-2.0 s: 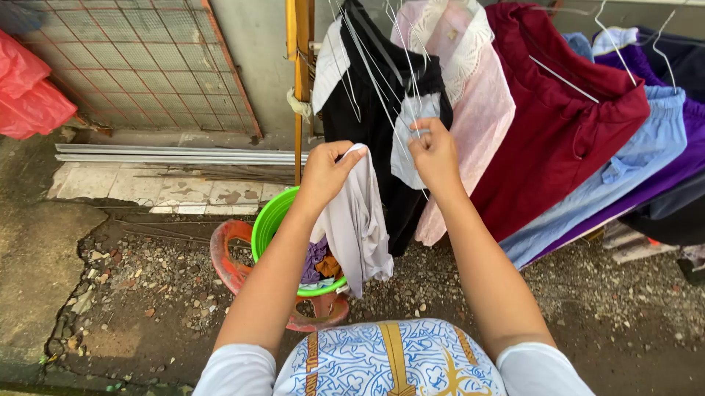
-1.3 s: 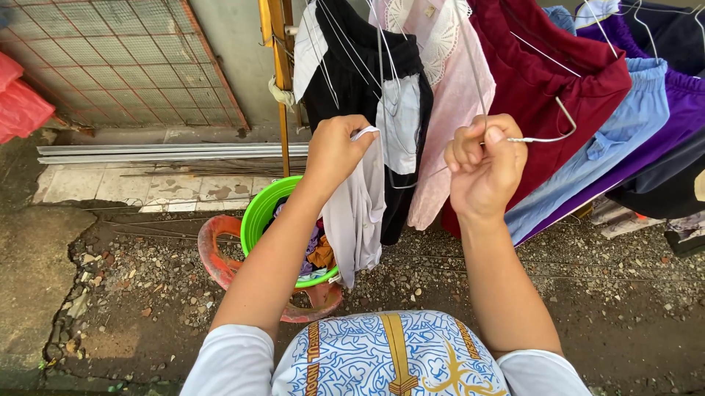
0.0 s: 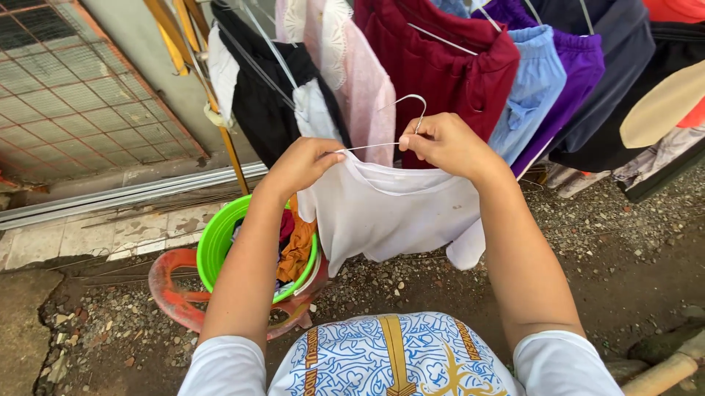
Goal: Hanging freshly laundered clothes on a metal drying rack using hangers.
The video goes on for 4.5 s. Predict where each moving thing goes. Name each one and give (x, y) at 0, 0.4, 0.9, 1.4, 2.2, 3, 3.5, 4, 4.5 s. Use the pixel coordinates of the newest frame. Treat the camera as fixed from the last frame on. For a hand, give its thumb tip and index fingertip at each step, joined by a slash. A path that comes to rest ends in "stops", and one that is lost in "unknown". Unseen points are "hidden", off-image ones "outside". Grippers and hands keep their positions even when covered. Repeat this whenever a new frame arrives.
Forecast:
white t-shirt: (391, 209) (444, 195) (463, 151) (384, 72) (402, 171) stops
wire hanger: (402, 145) (437, 114) (451, 38) outside (363, 19) (363, 19) hidden hidden hidden
lilac garment: (265, 254) (265, 254) (265, 254) (265, 254) (265, 254) (265, 254) (265, 254) (204, 274) (185, 270)
left hand: (343, 159)/(345, 155) (373, 129)/(377, 130) (394, 125)/(359, 106) (400, 135)/(378, 114) (362, 152)/(352, 113) (316, 255)/(305, 229) (255, 279)/(259, 261) (244, 288)/(248, 279) (243, 250)/(255, 241)
right hand: (403, 142)/(404, 149) (535, 141)/(517, 135) (512, 70)/(508, 66) (416, 27)/(416, 21) (368, 148)/(358, 108) (340, 254)/(323, 242) (322, 269)/(322, 270) (290, 280)/(286, 270) (272, 268)/(261, 255)

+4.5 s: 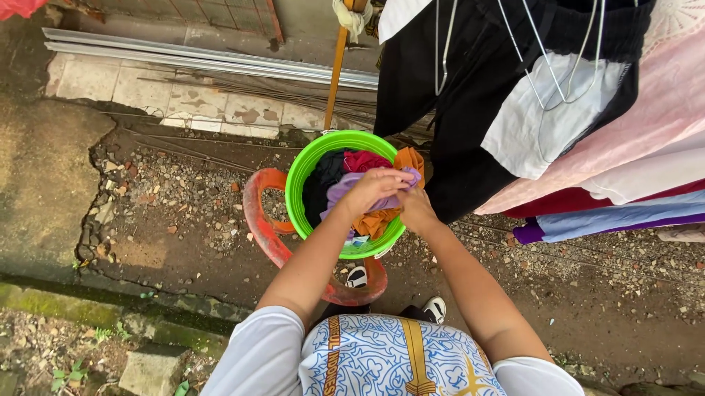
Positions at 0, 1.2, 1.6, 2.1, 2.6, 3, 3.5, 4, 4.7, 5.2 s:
lilac garment: (369, 189) (362, 181) (363, 181) (368, 175) (390, 169) stops
black collared shirt: (316, 198) (327, 206) (322, 209) (334, 214) (346, 209) (353, 209) (371, 178) (366, 160) (390, 187) (452, 162)
left hand: (397, 182)/(409, 177) (322, 194)/(331, 192) (330, 206)/(329, 201) (339, 192)/(346, 188) (344, 180)/(353, 177) (357, 157)/(363, 147) (355, 195)/(338, 140) (301, 150)/(301, 149) (374, 163)/(388, 139) (384, 153)/(387, 147)
right hand: (408, 210)/(395, 191) (385, 195)/(374, 184) (377, 196)/(366, 185) (372, 195)/(365, 177) (354, 210)/(352, 185) (351, 181)/(349, 179) (392, 138)/(385, 139) (426, 126)/(423, 118) (424, 153)/(410, 143) (497, 128)/(480, 124)

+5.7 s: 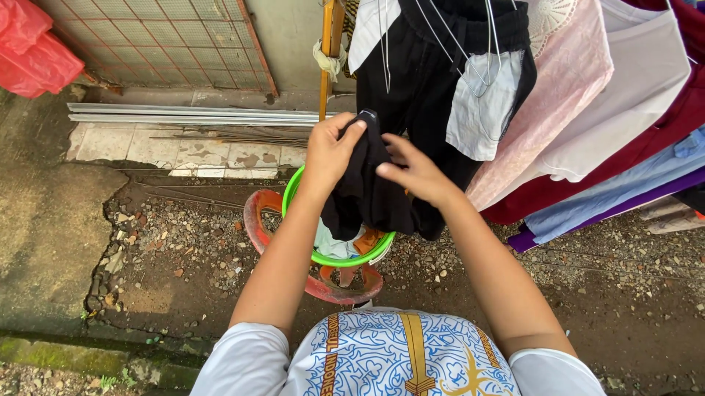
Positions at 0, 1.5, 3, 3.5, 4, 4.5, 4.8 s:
black collared shirt: (366, 181) (616, 183) outside outside outside outside outside
left hand: (361, 122)/(359, 132) (593, 132)/(650, 90) outside outside outside outside outside
right hand: (382, 169)/(384, 138) (688, 150)/(684, 138) outside outside outside outside outside

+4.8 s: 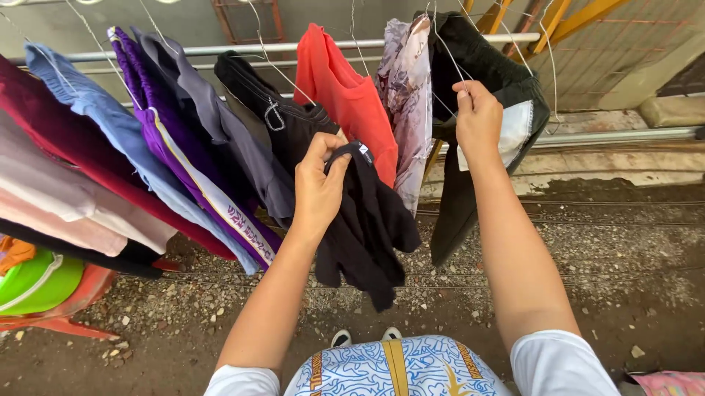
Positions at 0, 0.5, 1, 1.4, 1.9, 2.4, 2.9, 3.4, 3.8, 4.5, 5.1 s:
black collared shirt: (366, 225) (356, 239) (335, 241) (339, 248) (369, 245) (437, 234) (479, 234) (463, 220) (418, 192) (432, 201) (455, 208)
wire hanger: (452, 72) (429, 72) (428, 67) (425, 71) (451, 71) (484, 79) (530, 53) (554, 91) (563, 152) (496, 154) (534, 150)
left hand: (347, 150)/(343, 148) (353, 170)/(348, 166) (343, 175)/(339, 173) (341, 179)/(337, 177) (376, 179)/(372, 177) (450, 169)/(447, 168) (481, 160)/(479, 158) (482, 146)/(476, 140) (422, 116)/(396, 128) (473, 162)/(477, 117) (407, 147)/(406, 146)
right hand: (464, 89)/(458, 87) (417, 96)/(430, 86) (420, 85)/(428, 82) (419, 87)/(426, 88) (439, 90)/(446, 92) (477, 92)/(480, 94) (530, 60)/(527, 62) (572, 84)/(562, 85) (606, 137)/(592, 148) (482, 147)/(476, 147) (535, 147)/(539, 156)

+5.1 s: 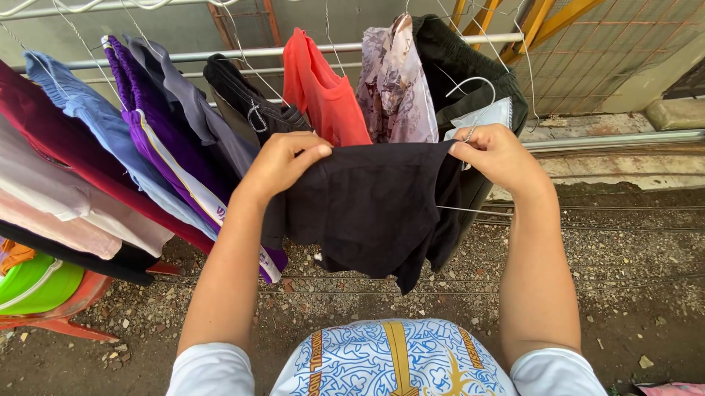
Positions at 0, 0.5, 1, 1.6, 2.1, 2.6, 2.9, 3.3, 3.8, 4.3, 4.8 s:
black collared shirt: (374, 209) (383, 221) (351, 213) (322, 218) (329, 219) (360, 209) (366, 206) (378, 214) (357, 237) (339, 241) (348, 241)
wire hanger: (454, 154) (431, 151) (373, 125) (335, 147) (318, 160) (328, 155) (328, 152) (357, 154) (327, 186) (288, 170) (278, 160)
left hand: (323, 149)/(324, 148) (406, 166)/(407, 148) (347, 132)/(354, 139) (293, 158)/(303, 164) (290, 164)/(298, 155) (299, 166)/(299, 152) (307, 163)/(308, 151) (341, 173)/(344, 154) (282, 188)/(271, 170) (295, 164)/(281, 175) (290, 161)/(281, 182)
right hand: (454, 151)/(460, 160) (425, 149)/(429, 143) (504, 147)/(499, 146) (377, 182)/(376, 177) (424, 154)/(411, 149) (421, 157)/(409, 147) (403, 169)/(406, 166) (397, 164)/(393, 157) (365, 205)/(356, 196) (329, 181)/(326, 180) (321, 118)/(313, 107)

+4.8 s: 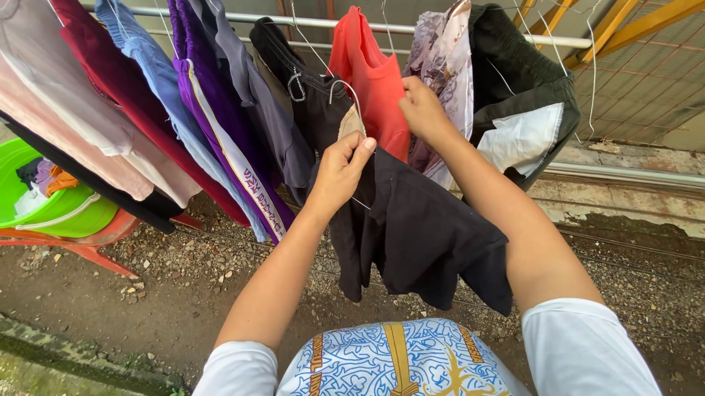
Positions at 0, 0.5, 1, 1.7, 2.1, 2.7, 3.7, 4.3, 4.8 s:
black collared shirt: (419, 231) (432, 249) (440, 251) (504, 232) (496, 205) (504, 216) (469, 191) (390, 122) (379, 106)
wire hanger: (360, 137) (402, 131) (438, 116) (520, 88) (482, 82) (510, 86) (458, 90) outside (394, 10)
coral red shirt on hanger: (369, 79) (426, 92) (503, 130) (658, 236) outside (591, 103) (606, 99) stops
left hand: (373, 140)/(358, 160) (409, 135)/(415, 152) (442, 121)/(450, 142) (528, 95)/(514, 116) (490, 89)/(487, 104) (519, 94)/(514, 108) (391, 63)/(401, 53) (352, 131)/(309, 113) (367, 140)/(341, 115)
right hand: (398, 102)/(391, 89) (458, 56)/(444, 52) (571, 125)/(555, 110) outside outside (662, 105)/(652, 97) (504, 150)/(489, 140) (418, 56)/(422, 46) (398, 65)/(406, 56)

